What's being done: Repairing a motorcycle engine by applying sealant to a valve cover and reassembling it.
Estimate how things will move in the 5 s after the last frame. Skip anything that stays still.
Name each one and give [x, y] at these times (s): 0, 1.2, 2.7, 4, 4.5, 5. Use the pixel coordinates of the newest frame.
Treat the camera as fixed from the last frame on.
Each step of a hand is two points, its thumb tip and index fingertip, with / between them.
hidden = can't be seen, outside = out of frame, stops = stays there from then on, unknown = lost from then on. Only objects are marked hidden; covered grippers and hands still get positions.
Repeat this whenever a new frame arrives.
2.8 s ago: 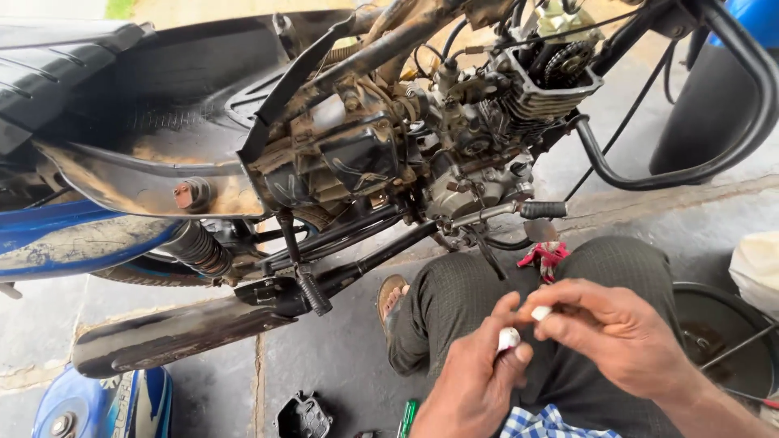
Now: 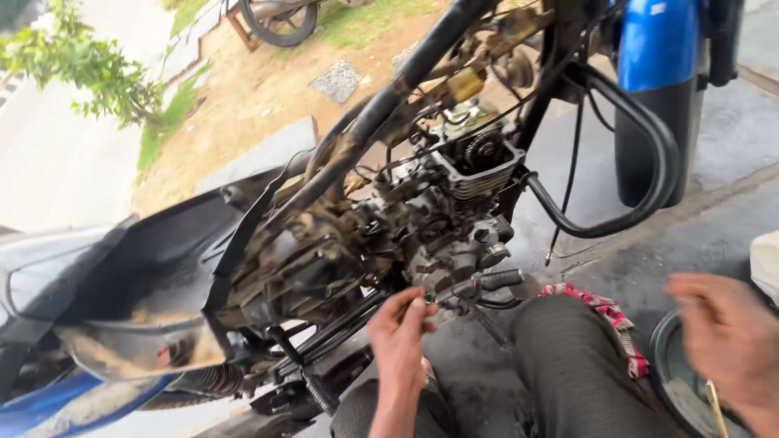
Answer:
left hand: [419, 300]/[421, 290] [435, 304]/[430, 293] [456, 182]/[424, 160] [500, 305]/[484, 314] [505, 309]/[484, 304] [531, 275]/[517, 283]
right hand: [685, 293]/[685, 293] [517, 154]/[526, 147] [542, 165]/[541, 164] [632, 188]/[630, 180] [611, 176]/[641, 141] [610, 175]/[624, 150]

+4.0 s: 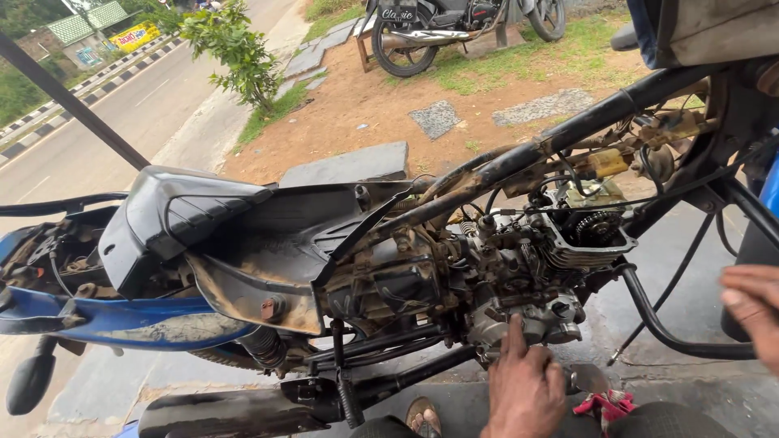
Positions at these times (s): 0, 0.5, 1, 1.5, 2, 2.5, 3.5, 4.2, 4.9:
kick-start lever with ribbed rubber grip: [545, 349] [545, 349] [545, 349] [524, 354] [547, 351] [548, 341] [543, 329] [545, 334] [543, 337]
left hand: [557, 363]/[534, 367] [558, 368]/[534, 357] [596, 343]/[576, 347] [500, 358]/[496, 341] [492, 350]/[497, 343] [498, 341]/[501, 331] [510, 339]/[508, 322] [511, 342]/[517, 328] [508, 346]/[508, 329]
right hand: [727, 288]/[726, 279] [706, 268]/[750, 243] [706, 267]/[727, 247] [531, 357]/[531, 349] [567, 341]/[530, 349] [524, 346]/[520, 345] [530, 339]/[526, 332] [525, 345]/[522, 340] [531, 343]/[527, 331]

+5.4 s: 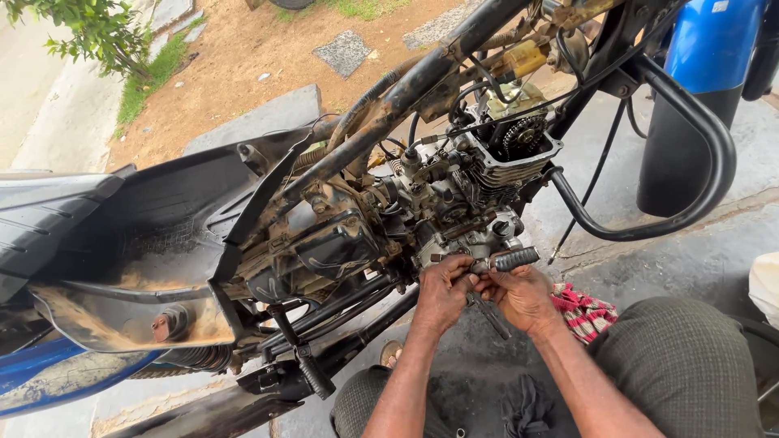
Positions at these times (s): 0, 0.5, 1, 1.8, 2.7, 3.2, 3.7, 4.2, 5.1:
kick-start lever with ribbed rubber grip: [510, 259] [509, 265] [516, 264] [515, 267] [521, 273] [520, 276] [506, 275] [518, 266] [476, 341]
left hand: [474, 275]/[474, 259] [473, 281]/[475, 265] [475, 281]/[478, 263] [474, 267]/[476, 270] [492, 269]/[494, 269] [507, 264]/[499, 272] [490, 265]/[491, 274] [506, 269]/[503, 269] [437, 324]/[432, 321]
right hand: [493, 270]/[487, 264] [489, 281]/[491, 268] [488, 280]/[490, 275] [495, 287]/[496, 279] [506, 285]/[493, 287] [494, 287]/[487, 291] [484, 287]/[480, 287] [501, 281]/[500, 275] [407, 219]/[385, 205]

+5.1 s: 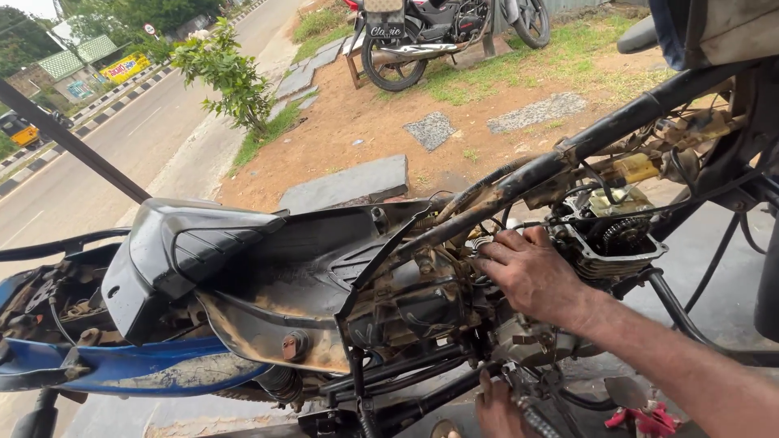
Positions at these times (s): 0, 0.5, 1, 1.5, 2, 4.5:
left hand: [491, 388]/[485, 384] [521, 296]/[464, 277] [470, 278]/[477, 267] [477, 271]/[485, 272] [476, 272]/[476, 265] unknown
right hand: [497, 272]/[477, 255] [477, 271]/[451, 252] [475, 269]/[467, 247] [482, 265]/[471, 254] [483, 268]/[468, 243] outside

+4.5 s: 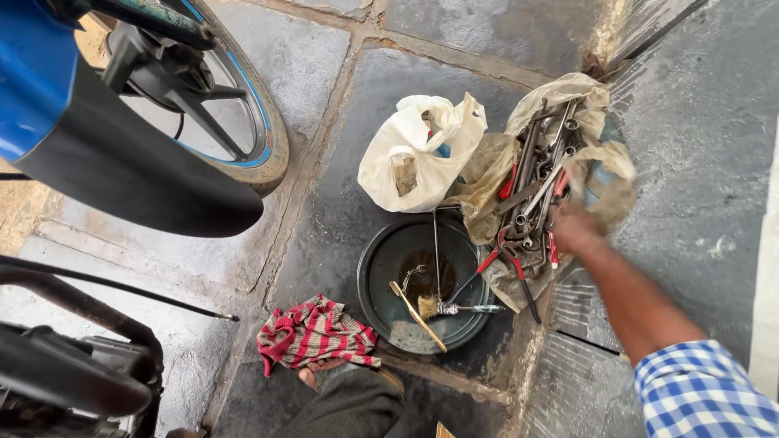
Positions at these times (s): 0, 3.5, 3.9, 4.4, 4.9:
green-handled screwdriver: hidden hidden [258, 423] outside outside
right hand: [555, 232]/[555, 203] outside outside/[267, 400] outside outside

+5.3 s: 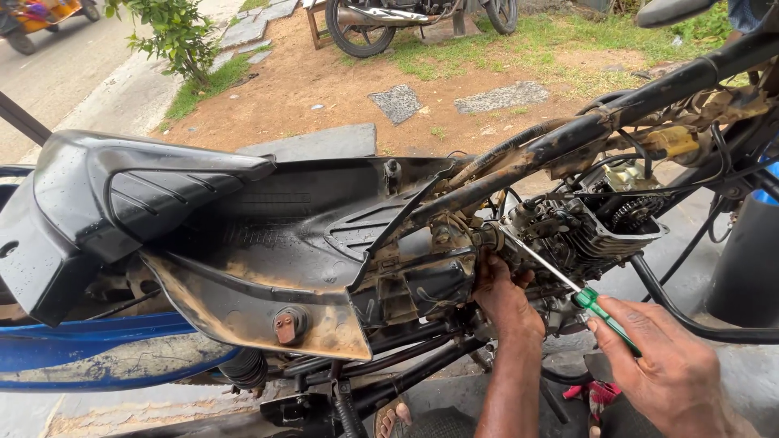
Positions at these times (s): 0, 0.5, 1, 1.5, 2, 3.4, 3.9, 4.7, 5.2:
green-handled screwdriver: [581, 292] [579, 318] [573, 315] [554, 322] [558, 325] [573, 318] [583, 315] [589, 327] [594, 327]
right hand: [599, 329]/[604, 300] [593, 350]/[599, 323] [586, 348]/[595, 324] [565, 358]/[575, 325] [581, 343]/[577, 349] [595, 352]/[611, 343] [588, 347]/[603, 347] [595, 356]/[619, 338] [616, 346]/[618, 346]

